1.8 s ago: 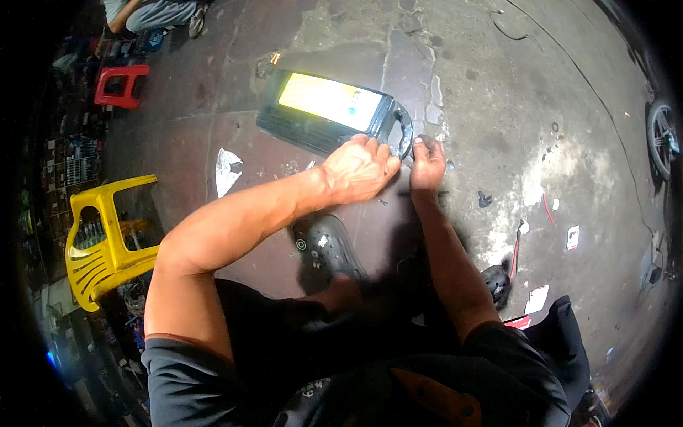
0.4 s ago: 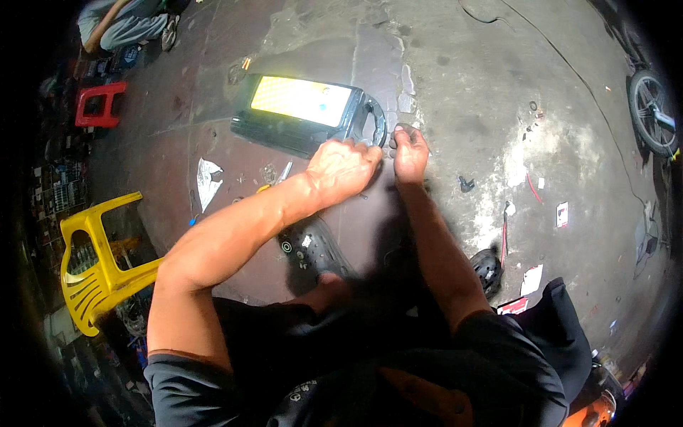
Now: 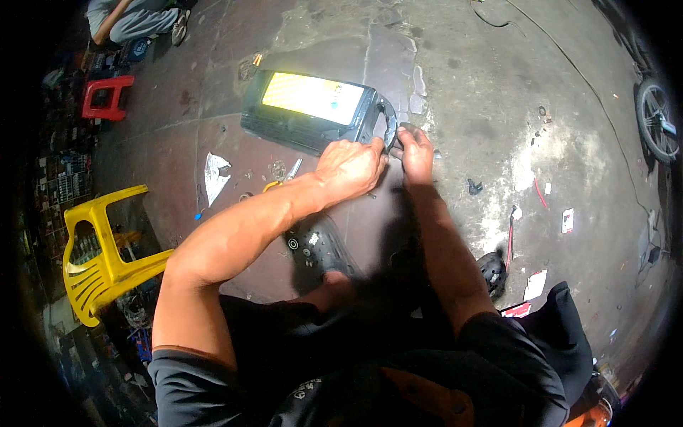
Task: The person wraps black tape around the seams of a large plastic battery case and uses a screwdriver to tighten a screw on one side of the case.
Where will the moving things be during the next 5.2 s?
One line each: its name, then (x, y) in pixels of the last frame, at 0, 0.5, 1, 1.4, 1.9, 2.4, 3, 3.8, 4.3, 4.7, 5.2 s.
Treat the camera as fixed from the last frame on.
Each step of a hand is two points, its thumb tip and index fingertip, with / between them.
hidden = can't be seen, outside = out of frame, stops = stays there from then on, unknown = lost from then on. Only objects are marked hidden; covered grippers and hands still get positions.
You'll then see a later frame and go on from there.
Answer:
black plastic battery case with yellow label: (317, 111) (317, 111) (317, 111) (316, 111) (316, 110) (316, 111) (265, 125) (261, 118) (277, 120) (279, 120) (289, 113)
black-handled screwdriver: hidden hidden hidden hidden hidden hidden (223, 162) (206, 150) (228, 153) (247, 152) (235, 145)
left hand: (373, 165)/(369, 154) (380, 164)/(372, 155) (370, 166)/(370, 156) (369, 166)/(373, 157) (367, 170)/(368, 152) (376, 161)/(370, 153) (219, 145)/(226, 149) (207, 157)/(219, 140) (229, 150)/(236, 148) (241, 143)/(240, 140) (233, 132)/(232, 133)
right hand: (402, 127)/(401, 122) (402, 127)/(396, 116) (401, 127)/(396, 117) (399, 126)/(397, 118) (400, 126)/(398, 118) (400, 120)/(386, 115) (284, 95)/(277, 98) (274, 70)/(278, 77) (289, 76)/(291, 79) (295, 75)/(295, 78) (309, 65)/(306, 72)

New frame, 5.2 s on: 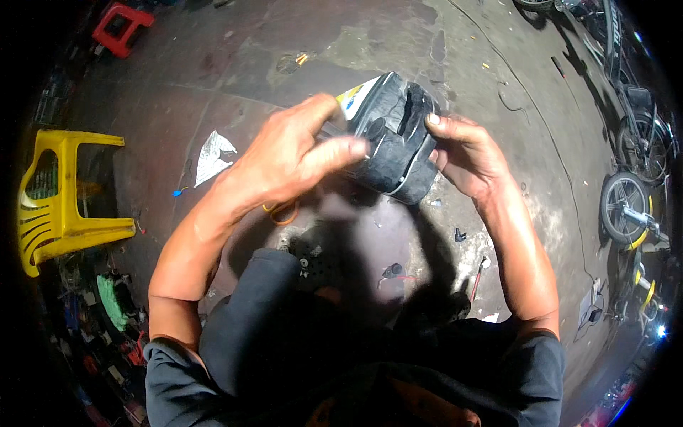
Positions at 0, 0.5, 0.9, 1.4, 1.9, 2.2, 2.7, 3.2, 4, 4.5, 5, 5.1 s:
black plastic battery case with yellow label: (388, 137) (395, 140) (397, 141) (393, 142) (396, 143) (395, 143) (399, 144) (399, 143) (395, 142) (387, 152) stops
black-handled screwdriver: (344, 144) (347, 144) (349, 145) (349, 153) (350, 147) (349, 145) (360, 159) (352, 151) (359, 153) (362, 94) (385, 92) (386, 91)
left hand: (360, 134)/(336, 130) (370, 143)/(358, 120) (369, 148)/(362, 124) (369, 144)/(359, 119) (371, 158)/(361, 139) (369, 154)/(360, 137) (375, 156)/(364, 129) (374, 162)/(371, 127) (367, 128)/(356, 133) (368, 91)/(364, 83) (391, 88)/(385, 81) (391, 87)/(385, 80)
right hand: (434, 113)/(412, 110) (439, 118)/(415, 113) (440, 119)/(418, 115) (436, 121)/(415, 115) (441, 124)/(417, 116) (443, 123)/(420, 118) (442, 125)/(418, 120) (442, 124)/(417, 116) (442, 122)/(417, 114) (446, 136)/(419, 124) (452, 137)/(425, 119) (452, 136)/(424, 118)

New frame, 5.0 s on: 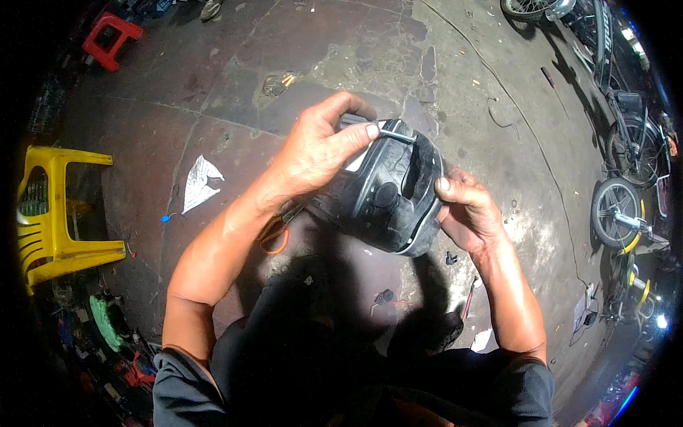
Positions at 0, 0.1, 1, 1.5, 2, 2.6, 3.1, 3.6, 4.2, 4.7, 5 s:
black plastic battery case with yellow label: (379, 190) (380, 190) (376, 191) (375, 187) (374, 185) (373, 192) (377, 190) (384, 196) (383, 185) (386, 184) (401, 180)
black-handled screwdriver: (374, 129) (374, 128) (395, 124) (393, 119) (387, 112) (356, 127) (346, 121) (325, 112) (304, 93) (327, 97) (352, 99)
left hand: (380, 126)/(374, 116) (380, 124)/(374, 114) (398, 121)/(397, 110) (401, 100)/(376, 98) (402, 110)/(386, 99) (365, 122)/(354, 113) (353, 117)/(343, 111) (325, 112)/(324, 97) (312, 77)/(299, 68) (321, 75)/(323, 76) (350, 84)/(343, 84)
right hand: (444, 179)/(415, 154) (444, 178)/(414, 153) (447, 182)/(416, 159) (448, 177)/(416, 158) (447, 174)/(415, 153) (412, 196)/(393, 162) (415, 189)/(383, 156) (399, 179)/(384, 155) (394, 174)/(385, 150) (402, 171)/(391, 145) (421, 170)/(407, 157)

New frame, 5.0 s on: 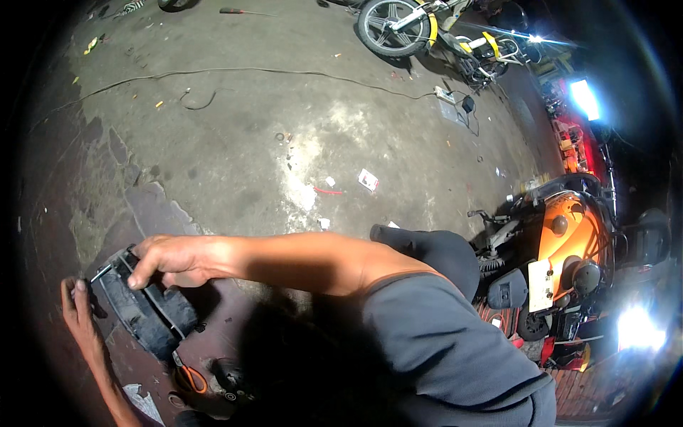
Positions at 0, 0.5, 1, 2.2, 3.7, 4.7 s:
black plastic battery case with yellow label: (142, 304) (185, 310) (175, 313) (175, 314) (152, 325) (147, 318)
black-handled screwdriver: (90, 282) (178, 256) (188, 265) (179, 266) (106, 319) (119, 369)
left hand: (77, 283)/(79, 279) (180, 257)/(166, 251) (190, 265)/(180, 256) (181, 266)/(166, 263) (98, 321)/(104, 323) (115, 366)/(117, 366)
right hand: (138, 284)/(129, 283) (226, 267)/(202, 264) (227, 278)/(216, 271) (207, 268)/(204, 249) (227, 374)/(217, 354) (170, 287)/(166, 259)

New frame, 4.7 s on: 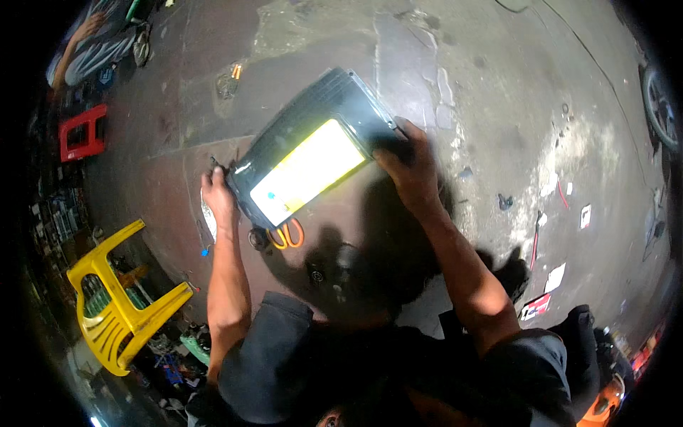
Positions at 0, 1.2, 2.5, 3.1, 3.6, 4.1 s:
black plastic battery case with yellow label: (312, 152) (300, 142) (313, 135) (317, 134) (317, 141) (313, 150)
black-handled screwdriver: (221, 171) (368, 137) (385, 142) (313, 137) (254, 136) (242, 162)
left hand: (219, 166)/(221, 166) (373, 146)/(365, 119) (386, 144)/(369, 138) (386, 155)/(382, 149) (266, 142)/(257, 130) (244, 169)/(241, 158)
right hand: (380, 150)/(398, 119) (382, 166)/(401, 137) (372, 165)/(389, 144) (375, 166)/(392, 145) (381, 164)/(395, 145) (389, 165)/(397, 145)

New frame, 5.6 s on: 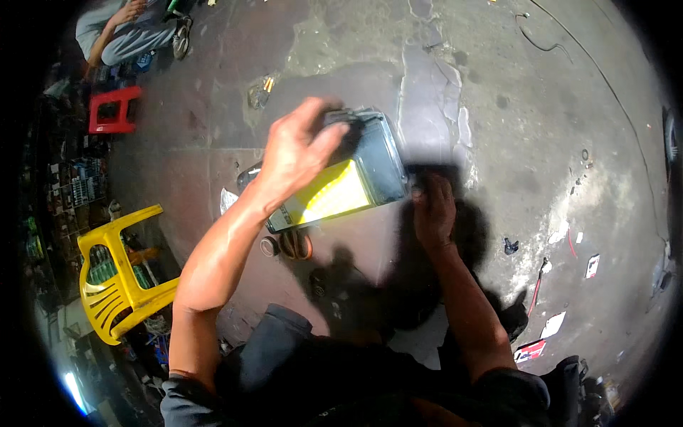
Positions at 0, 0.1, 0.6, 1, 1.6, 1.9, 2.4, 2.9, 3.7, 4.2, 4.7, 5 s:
black plastic battery case with yellow label: (331, 173) (331, 174) (313, 177) (322, 177) (241, 203) (266, 191) (313, 159) (294, 164) (254, 185) (280, 162) (358, 125) (392, 106)
black-handled screwdriver: (339, 116) (346, 116) (232, 198) (218, 198) (181, 197) (162, 183) (230, 170) (281, 220) stops
left hand: (333, 124)/(326, 106) (346, 119)/(340, 101) (220, 186)/(223, 187) (251, 188)/(258, 185) (196, 184)/(207, 172) (193, 157)/(214, 129) (252, 167)/(247, 156) (250, 177)/(291, 173) (227, 180)/(294, 176) (261, 156)/(323, 168) (295, 198)/(300, 199) (317, 260)/(305, 248)
right hand: (418, 186)/(425, 172) (416, 187)/(424, 174) (375, 164)/(388, 138) (390, 146)/(409, 125) (268, 244)/(248, 206) (279, 244)/(309, 167) (314, 174)/(338, 119) (265, 196)/(303, 139) (247, 221)/(280, 165) (303, 214)/(333, 150) (412, 126)/(411, 70) (491, 47)/(451, 26)

